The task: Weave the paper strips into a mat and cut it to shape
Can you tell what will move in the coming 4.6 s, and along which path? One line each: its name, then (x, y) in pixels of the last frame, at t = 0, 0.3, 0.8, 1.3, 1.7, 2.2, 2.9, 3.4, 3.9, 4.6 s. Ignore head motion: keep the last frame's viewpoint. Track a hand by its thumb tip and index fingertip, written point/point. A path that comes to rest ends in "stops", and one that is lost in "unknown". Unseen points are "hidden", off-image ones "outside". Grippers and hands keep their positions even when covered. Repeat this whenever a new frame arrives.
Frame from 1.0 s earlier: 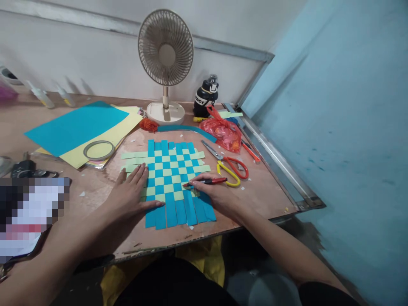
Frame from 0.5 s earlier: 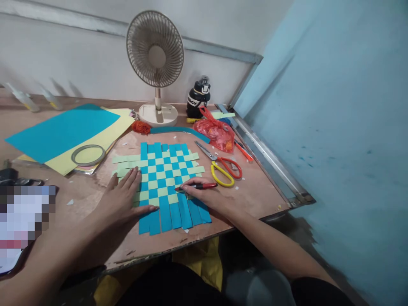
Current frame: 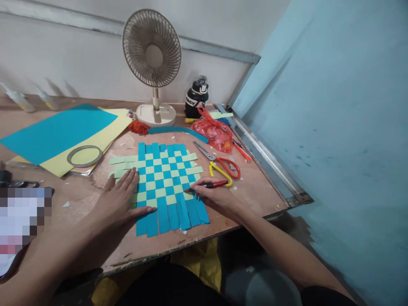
red and black pen: (207, 186) (212, 182) (212, 173) (214, 161) (191, 153) (163, 167) (160, 179) (159, 178) (156, 171) (155, 169)
right hand: (192, 186)/(192, 188) (197, 183)/(200, 185) (199, 175)/(201, 178) (199, 160)/(199, 163) (176, 152)/(177, 155) (146, 171)/(148, 172) (144, 187)/(145, 188) (143, 186)/(144, 187) (140, 178)/(141, 179) (140, 175)/(141, 176)

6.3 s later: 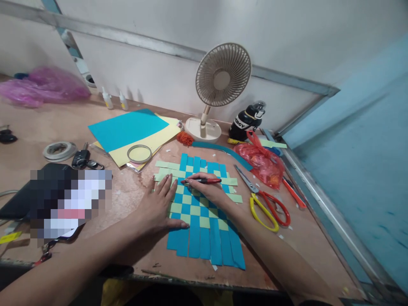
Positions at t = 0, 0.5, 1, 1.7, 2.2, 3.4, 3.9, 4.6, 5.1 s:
red and black pen: (202, 180) (200, 177) (200, 176) (210, 171) (218, 174) (236, 179) (233, 179) (229, 179) (229, 179)
right hand: (187, 179)/(186, 180) (187, 176)/(186, 177) (187, 173)/(186, 175) (197, 166)/(196, 168) (206, 167)/(205, 170) (224, 173)/(221, 173) unknown

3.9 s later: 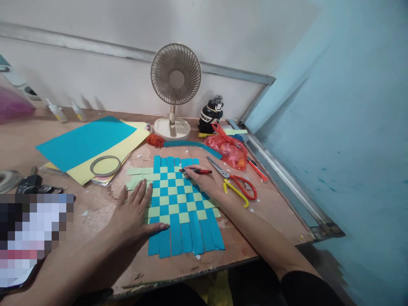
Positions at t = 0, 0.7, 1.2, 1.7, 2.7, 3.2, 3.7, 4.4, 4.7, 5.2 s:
red and black pen: (204, 170) (201, 170) (201, 171) (208, 170) (219, 182) (226, 186) (217, 180) (209, 171) (223, 175) (236, 193)
left hand: (165, 223)/(152, 186) (165, 223)/(152, 185) (165, 223)/(152, 185) (165, 222)/(152, 186) (164, 222)/(151, 185) (165, 223)/(151, 185) (156, 216)/(146, 194) (149, 231)/(154, 219) (152, 220)/(151, 201) (164, 173)/(159, 166)

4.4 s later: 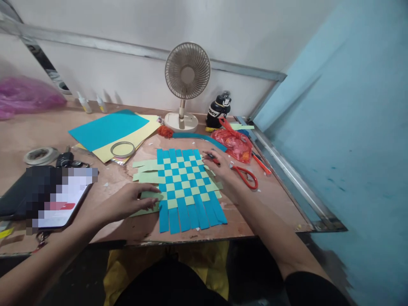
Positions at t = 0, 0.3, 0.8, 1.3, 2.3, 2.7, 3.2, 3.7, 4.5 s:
red and black pen: (213, 158) (226, 161) (236, 177) (222, 161) (225, 162) (200, 160) (183, 158) (180, 158) (175, 159)
left hand: (158, 200)/(162, 193) (161, 189)/(161, 178) (172, 159)/(168, 153) (157, 168)/(148, 167) (157, 171)/(153, 174) (169, 183)/(165, 165) (178, 197)/(176, 170) stops
right hand: (204, 159)/(204, 152) (216, 162)/(215, 153) (226, 175)/(225, 168) (213, 158)/(210, 155) (217, 156)/(212, 155) (190, 157)/(189, 157) (174, 155)/(173, 154) (171, 156)/(169, 154) (169, 159)/(165, 155)

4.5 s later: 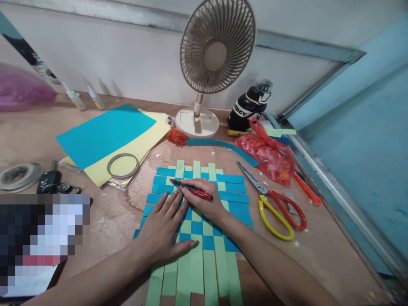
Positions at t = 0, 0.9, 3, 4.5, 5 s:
red and black pen: (192, 190) (198, 183) hidden (342, 174) (397, 160)
white paper with drawings: (265, 126) (265, 126) (263, 123) (277, 142) (295, 135)
right hand: (182, 189)/(178, 183) (188, 181)/(186, 177) (273, 118)/(277, 117) (342, 179)/(321, 155) (379, 140)/(360, 149)

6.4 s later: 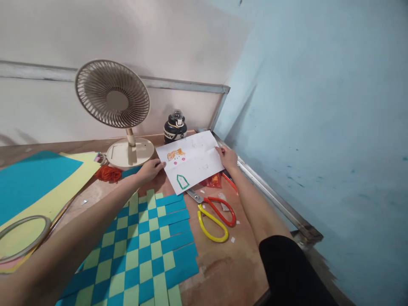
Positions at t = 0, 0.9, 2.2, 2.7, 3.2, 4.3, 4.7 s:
red and black pen: (222, 150) (214, 177) (166, 224) (131, 216) (123, 217) (112, 221) (122, 212)
left hand: (166, 164)/(164, 166) (132, 185)/(131, 188) outside/(137, 277) outside/(124, 260) outside/(133, 274) outside/(134, 275) unknown
right hand: (216, 147)/(218, 153) (207, 180)/(203, 175) (152, 215)/(152, 212) (113, 219)/(118, 216) (106, 217)/(112, 217) (92, 223)/(96, 221) (105, 213)/(108, 212)

